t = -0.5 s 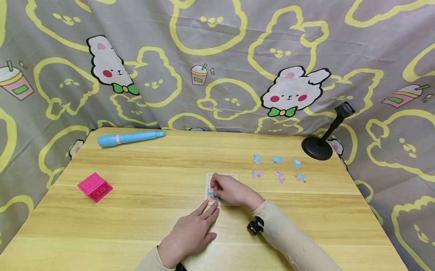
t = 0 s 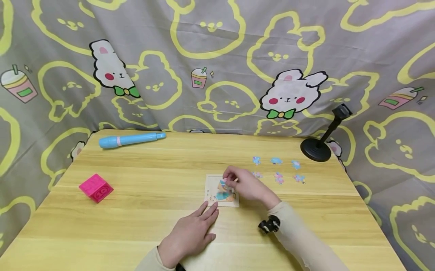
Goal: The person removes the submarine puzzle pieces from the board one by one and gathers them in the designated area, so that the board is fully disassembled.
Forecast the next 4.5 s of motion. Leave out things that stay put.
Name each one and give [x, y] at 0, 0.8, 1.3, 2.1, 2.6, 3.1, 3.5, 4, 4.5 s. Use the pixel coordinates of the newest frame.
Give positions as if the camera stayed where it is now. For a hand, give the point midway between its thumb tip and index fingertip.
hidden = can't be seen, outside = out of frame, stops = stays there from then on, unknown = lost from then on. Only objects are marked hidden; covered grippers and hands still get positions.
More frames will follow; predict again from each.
blue and orange striped puzzle piece: [225, 187] [257, 190] stops
right hand: [225, 182] [260, 187] [258, 186] [225, 196] [223, 200] [224, 197] [226, 193] stops

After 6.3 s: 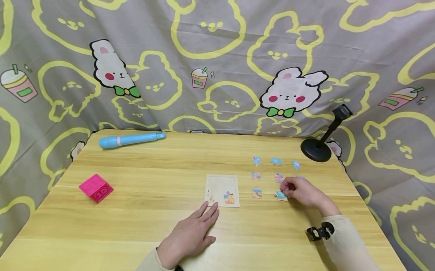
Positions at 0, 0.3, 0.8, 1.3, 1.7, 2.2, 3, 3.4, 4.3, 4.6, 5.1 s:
mostly orange puzzle piece: [229, 198] [229, 198] [229, 198] [229, 198] [229, 198] [229, 198] [230, 200] [232, 200] [265, 187] [278, 189] [297, 195]
right hand: [285, 193] [284, 191] [262, 186] [231, 197] [227, 198] [228, 199] [230, 198] [232, 196] [265, 182] [278, 184] [298, 189]

